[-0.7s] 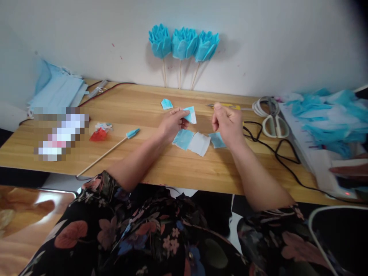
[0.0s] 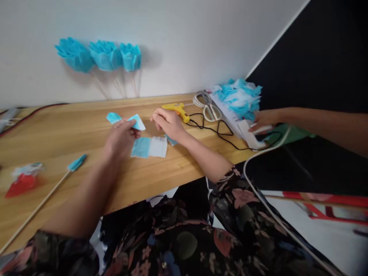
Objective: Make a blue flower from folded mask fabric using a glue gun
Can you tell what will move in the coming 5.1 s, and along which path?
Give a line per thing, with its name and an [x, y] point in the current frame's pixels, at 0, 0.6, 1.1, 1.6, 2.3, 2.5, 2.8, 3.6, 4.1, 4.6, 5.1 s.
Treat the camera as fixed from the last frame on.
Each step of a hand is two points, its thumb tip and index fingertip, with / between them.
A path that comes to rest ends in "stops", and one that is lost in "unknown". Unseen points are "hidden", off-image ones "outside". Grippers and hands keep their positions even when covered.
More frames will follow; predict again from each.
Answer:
folded blue fabric petal: [137, 123] [133, 120] [129, 118] [127, 118] [124, 115] [124, 116] [123, 115] [128, 117] [130, 118] [135, 121] [142, 125]
left hand: [137, 121]/[133, 124] [132, 120]/[130, 122] [130, 115]/[126, 120] [128, 114]/[123, 121] [126, 113]/[123, 119] [125, 111]/[122, 119] [125, 113]/[122, 118] [128, 116]/[126, 121] [130, 117]/[127, 122] [135, 119]/[131, 122] [144, 122]/[140, 123]
right hand: [152, 113]/[153, 122] [152, 110]/[154, 122] [156, 113]/[148, 105] [155, 114]/[154, 115] [155, 109]/[159, 120] [153, 113]/[153, 118] [154, 115]/[148, 113] [152, 110]/[154, 114] [152, 110]/[152, 110] [157, 102]/[162, 113] [163, 90]/[166, 104]

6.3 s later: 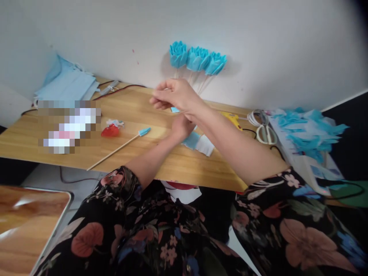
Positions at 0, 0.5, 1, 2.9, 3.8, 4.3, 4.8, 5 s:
left hand: [194, 120]/[194, 121] [197, 121]/[204, 119] [195, 112]/[198, 109] [192, 109]/[194, 108] [202, 116]/[202, 110] [201, 117]/[202, 110] [203, 119]/[204, 112] [204, 119]/[204, 112]
right hand: [149, 90]/[155, 95] [97, 111]/[114, 117] [145, 49]/[139, 44] [166, 81]/[155, 74] [206, 125]/[200, 124] [205, 123]/[202, 123] [207, 121]/[206, 121] [207, 121]/[207, 120]

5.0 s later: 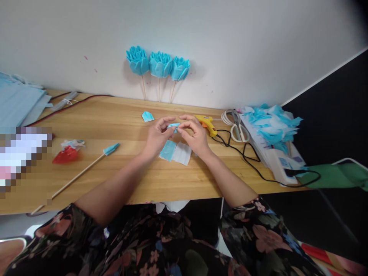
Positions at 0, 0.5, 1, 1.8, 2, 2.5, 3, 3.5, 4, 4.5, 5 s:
folded blue fabric petal: [174, 126] [176, 127] [177, 127] [177, 130] [178, 130] [179, 127] [180, 127] [182, 125] [182, 128] stops
left hand: [175, 127]/[175, 120] [177, 129]/[177, 121] [182, 130]/[178, 132] [178, 130]/[174, 134] [178, 126]/[176, 125] [182, 131]/[174, 136] [181, 131]/[175, 133] [178, 127]/[176, 123] [181, 133]/[175, 137] stops
right hand: [178, 129]/[178, 129] [178, 129]/[179, 116] [179, 129]/[181, 115] [180, 132]/[176, 122] [179, 133]/[177, 122] [181, 131]/[178, 119] [182, 130]/[179, 120] [184, 129]/[181, 117] [182, 130]/[180, 118] [186, 126]/[181, 116] [188, 125]/[184, 117]

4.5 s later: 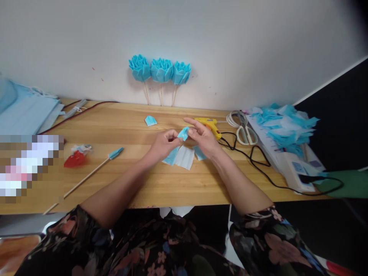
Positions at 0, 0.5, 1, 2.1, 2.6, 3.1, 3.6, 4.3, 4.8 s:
left hand: [183, 139]/[177, 142] [183, 138]/[175, 141] [185, 139]/[176, 142] [186, 138]/[178, 141] [187, 143]/[180, 146] [185, 137]/[178, 139] [184, 136]/[178, 138] [180, 135]/[178, 127] [179, 132]/[175, 132]
right hand: [187, 130]/[183, 120] [189, 129]/[185, 121] [185, 134]/[181, 124] [184, 135]/[180, 124] [184, 132]/[182, 125] [196, 121]/[186, 120] [186, 133]/[187, 134] [191, 131]/[188, 132] [187, 134]/[184, 129]

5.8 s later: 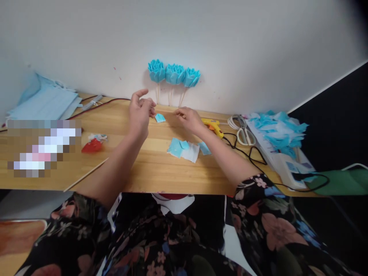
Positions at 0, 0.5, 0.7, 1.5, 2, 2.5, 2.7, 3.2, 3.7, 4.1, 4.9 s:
folded blue fabric petal: [160, 118] [159, 118] [161, 116] [188, 123] [191, 124] [186, 124] [187, 129] [190, 137] stops
folded blue fabric petal: hidden hidden [162, 123] [162, 120] [169, 119] [177, 118] [179, 121] [183, 138] [181, 139] [187, 123] [181, 124]
left hand: [153, 100]/[147, 93] [147, 112]/[144, 105] [147, 112]/[144, 107] [160, 118]/[160, 120] [164, 120]/[159, 119] [177, 116]/[173, 120] [180, 118]/[176, 124] [174, 120]/[174, 124] [176, 128]/[176, 134] [176, 125]/[175, 131] [180, 126]/[176, 128]
right hand: [179, 117]/[172, 116] [160, 114]/[163, 117] [163, 112]/[166, 116] [191, 120]/[191, 123] [191, 121]/[189, 119] [188, 124]/[184, 121] [190, 124]/[186, 125] [191, 129]/[181, 126] [187, 138]/[181, 140] [191, 123]/[188, 122] [186, 127]/[183, 123]

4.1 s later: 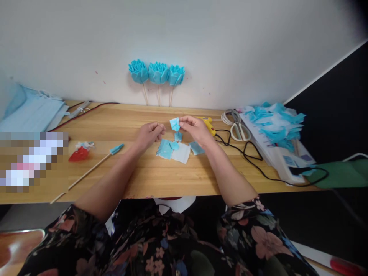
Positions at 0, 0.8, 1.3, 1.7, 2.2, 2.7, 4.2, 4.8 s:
folded blue fabric petal: [175, 123] [168, 125] [173, 130] [171, 132] [171, 128] [171, 130] [171, 126] [171, 126]
left hand: [164, 126]/[163, 132] [167, 127]/[164, 129] [173, 132]/[170, 131] [171, 131]/[168, 132] [168, 128]/[166, 130] [172, 130]/[167, 132] [167, 128]/[164, 130] [168, 131]/[165, 131]
right hand: [179, 123]/[176, 122] [172, 128]/[171, 124] [176, 127]/[172, 125] [173, 129]/[170, 123] [173, 129]/[170, 121] [172, 130]/[169, 123] [171, 132]/[167, 121] [175, 125]/[172, 119]

